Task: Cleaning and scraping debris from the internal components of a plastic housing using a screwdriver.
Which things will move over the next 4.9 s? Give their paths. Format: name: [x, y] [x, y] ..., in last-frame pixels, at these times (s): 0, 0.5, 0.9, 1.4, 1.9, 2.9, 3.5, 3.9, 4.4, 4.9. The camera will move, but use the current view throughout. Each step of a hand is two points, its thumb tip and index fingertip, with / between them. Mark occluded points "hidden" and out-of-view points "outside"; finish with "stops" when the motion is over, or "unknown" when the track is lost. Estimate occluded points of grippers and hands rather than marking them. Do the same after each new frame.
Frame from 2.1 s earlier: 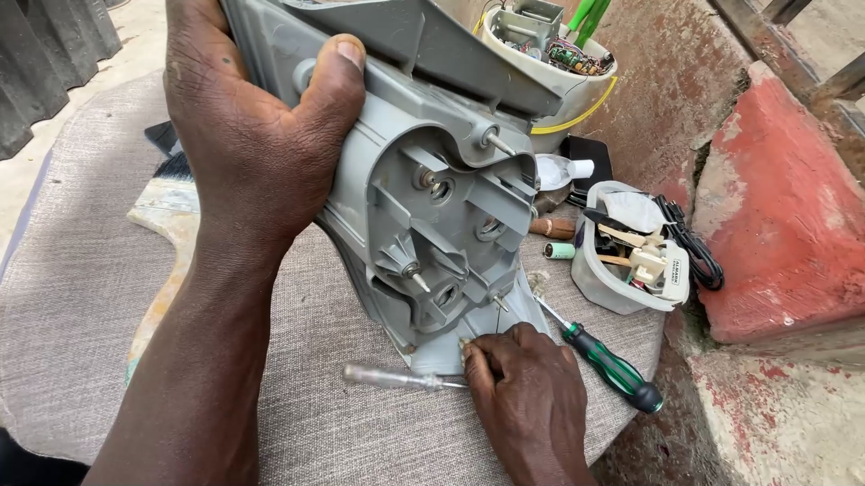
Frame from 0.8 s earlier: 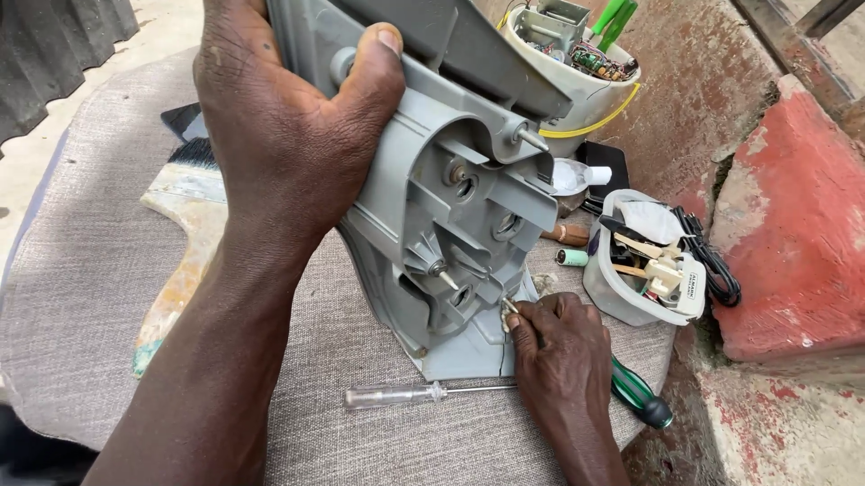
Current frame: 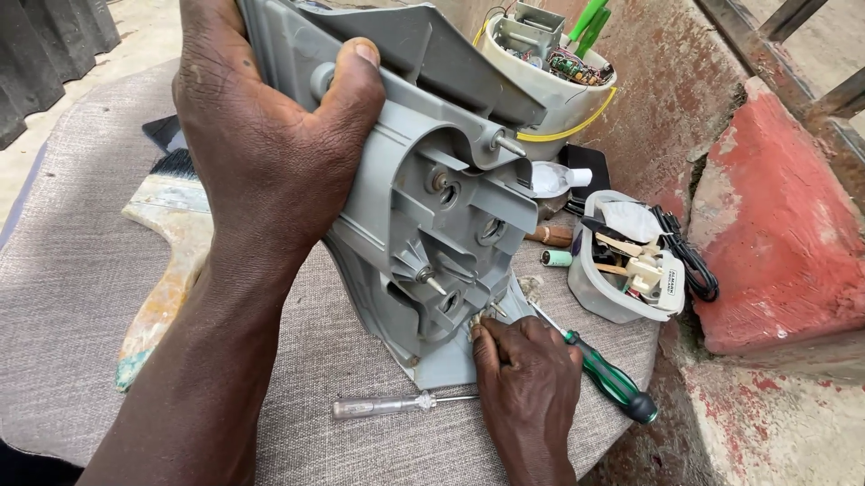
clear-handled screwdriver: [412, 402] [412, 402] [412, 402] [412, 402] [412, 402] [459, 435] [566, 434] [576, 440] [562, 437] [554, 421]
soiled cotton wad: [477, 321] [460, 337] [463, 327] [461, 338] [458, 349] [465, 343] [465, 343] [472, 346] [469, 340] [467, 330]
left hand: [355, 45]/[278, 20] [357, 48]/outside [350, 42]/[264, 47] [346, 56]/[269, 57] [345, 55]/[267, 64] [343, 42]/[267, 44] [337, 39]/[259, 44] [340, 43]/[268, 37] stops
right hand: [477, 332]/[481, 321] [468, 335]/[459, 330] [468, 325]/[469, 330] [470, 321]/[472, 315] [463, 345]/[458, 357] [460, 461]/[422, 418] [514, 402]/[526, 411] [531, 396]/[544, 410] [519, 406]/[509, 382] [509, 381]/[494, 368]

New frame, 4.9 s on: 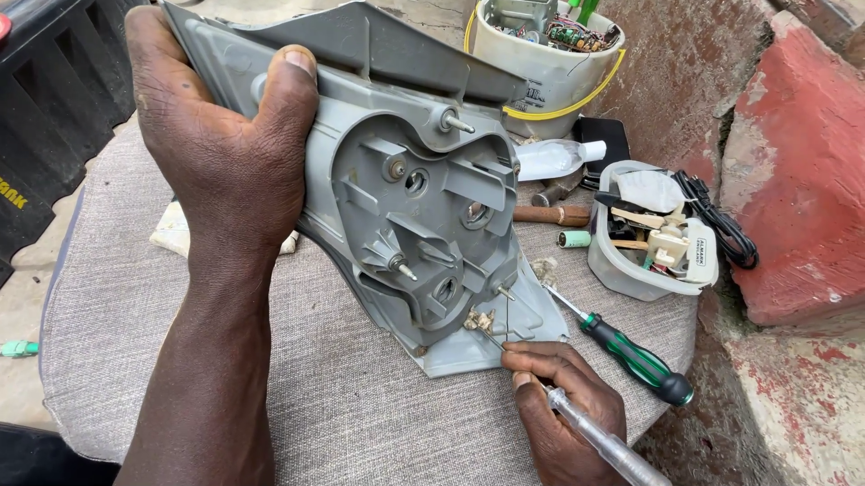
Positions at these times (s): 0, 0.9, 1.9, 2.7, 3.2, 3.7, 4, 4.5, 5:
clear-handled screwdriver: [568, 409] [563, 400] [555, 401] [556, 401] [539, 416] [580, 436] [562, 424] [634, 385] [590, 345]
soiled cotton wad: [478, 321] [501, 307] [484, 312] [488, 309] [485, 312] [487, 337] [477, 331] stops
left hand: [288, 53]/[218, 59] [289, 57]/[221, 20] [287, 60]/[218, 52] [286, 60]/[220, 45] [284, 61]/[218, 45] [283, 62]/[230, 1] [279, 64]/[220, 52] [282, 54]/[224, 66] [289, 59]/[232, 79]
right hand: [520, 370]/[504, 358] [526, 363]/[516, 340] [511, 360]/[492, 341] [513, 363]/[492, 343] [506, 380]/[480, 360] [524, 396]/[503, 380] [518, 387]/[498, 365] [584, 371]/[557, 346] [529, 359]/[506, 349]

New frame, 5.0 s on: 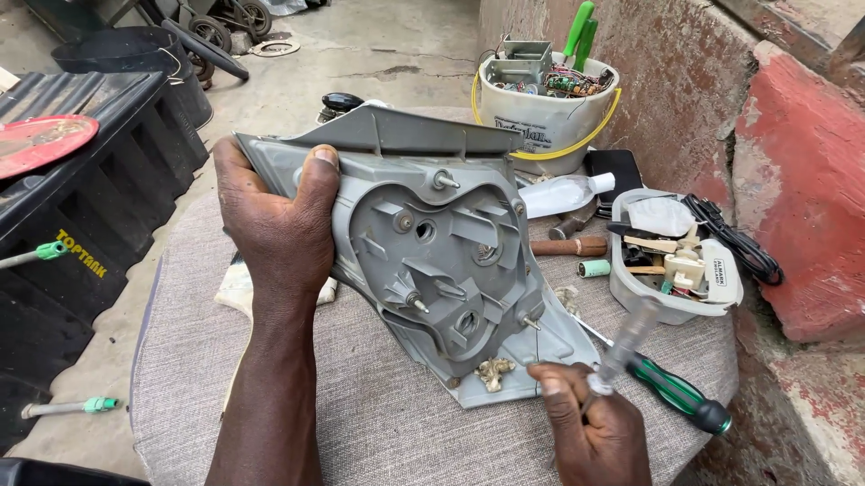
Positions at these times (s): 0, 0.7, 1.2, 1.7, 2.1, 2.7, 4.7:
gray plastic lamp housing: [412, 252] [423, 255] [431, 237] [425, 234] [422, 250] [423, 296] [397, 347]
clear-handled screwdriver: [607, 373] [560, 362] hidden hidden hidden [635, 391] [507, 452]
soiled cotton wad: [495, 373] [510, 380] hidden hidden hidden [521, 394] [459, 443]
left hand: [318, 153]/[275, 173] [323, 153]/[284, 172] [335, 147]/[300, 157] [326, 150]/[292, 152] [327, 152]/[291, 167] [285, 269]/[249, 296] [460, 453]/[462, 448]
right hand: [550, 389]/[528, 382] [526, 393]/[522, 379] [527, 370]/[524, 366] [509, 363]/[508, 355] unknown

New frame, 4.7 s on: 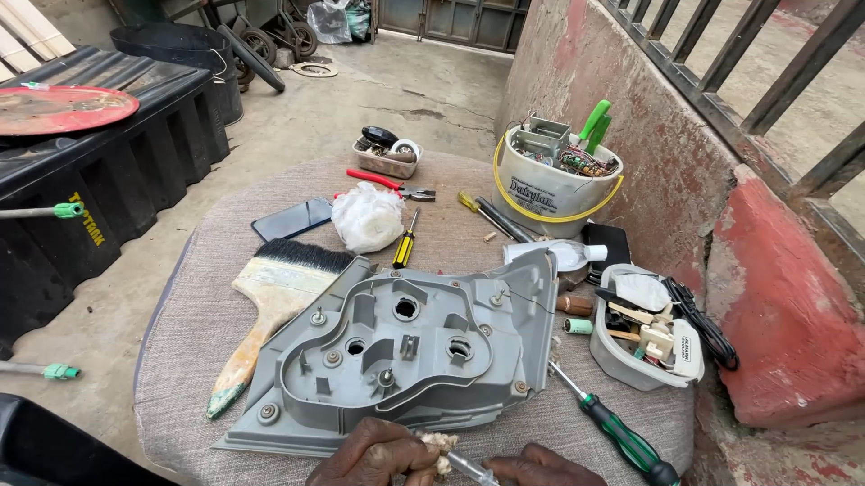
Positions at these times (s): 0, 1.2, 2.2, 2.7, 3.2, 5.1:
gray plastic lamp housing: [399, 354] [429, 350] [410, 348] [418, 352] [403, 353] [395, 338]
clear-handled screwdriver: [473, 471] [453, 457] [453, 457] [482, 468] hidden [423, 445]
soiled cotton wad: [438, 447] [524, 399] [380, 402] stops
frayed dirty cotton scrap: [556, 351] hidden [526, 353] [535, 354] stops
left hand: [437, 457]/[440, 451] [367, 426]/[322, 345] [361, 419]/[354, 382] [359, 403]/[378, 394] [363, 416]/[365, 411] [357, 415]/[359, 412]
right hand: outside/[480, 458] [521, 408]/[524, 388] [513, 372]/[512, 382] [487, 474]/[470, 434] unknown

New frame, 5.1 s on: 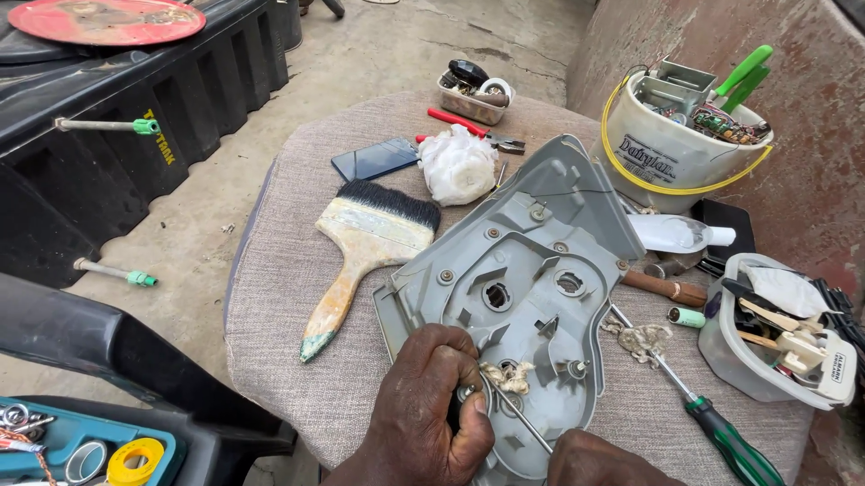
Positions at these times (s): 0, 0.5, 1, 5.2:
gray plastic lamp housing: [514, 308] [511, 309] [514, 306] [512, 290]
clear-handled screwdriver: [530, 427] [527, 421] [527, 440] [508, 379]
soiled cotton wad: [507, 377] [503, 378] [504, 375] [475, 338]
left hand: [477, 391]/[471, 385] [473, 392]/[468, 386] [475, 395]/[469, 385] [483, 383]/[446, 309]
right hand: outside [551, 478]/outside [559, 475]/outside [565, 416]/[535, 460]

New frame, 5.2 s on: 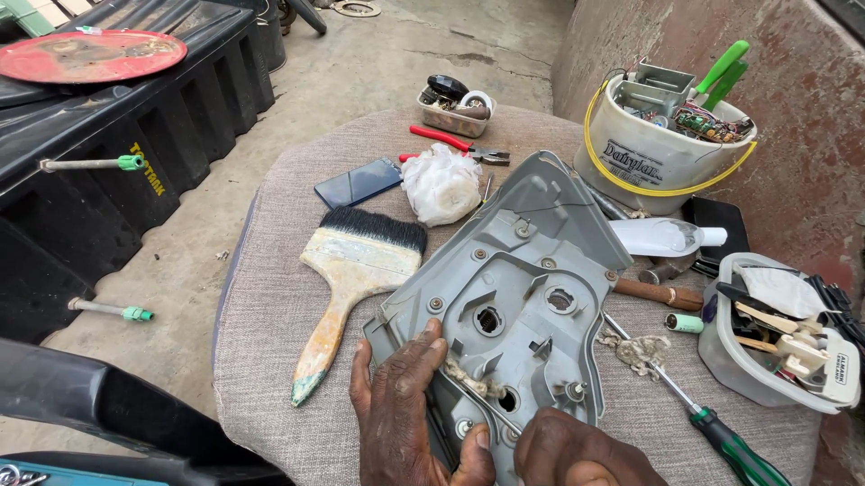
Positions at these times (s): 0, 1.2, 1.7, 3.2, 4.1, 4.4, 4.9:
gray plastic lamp housing: [507, 321] [501, 320] [504, 324] [492, 321] stops
clear-handled screwdriver: [507, 423] [581, 444] [669, 483] [481, 400] [476, 401] [474, 401] [467, 407]
soiled cotton wad: [470, 378] [446, 373] [452, 382] [447, 379] [446, 401] [444, 381] [439, 373]
left hand: [483, 423]/[440, 345] [472, 427]/[423, 332] stops
right hand: [567, 462]/outside [516, 361]/[502, 430] [587, 407]/[570, 475] [508, 413]/[493, 460] [572, 421]/[548, 485] [534, 406]/[512, 463] [504, 421]/[494, 470]

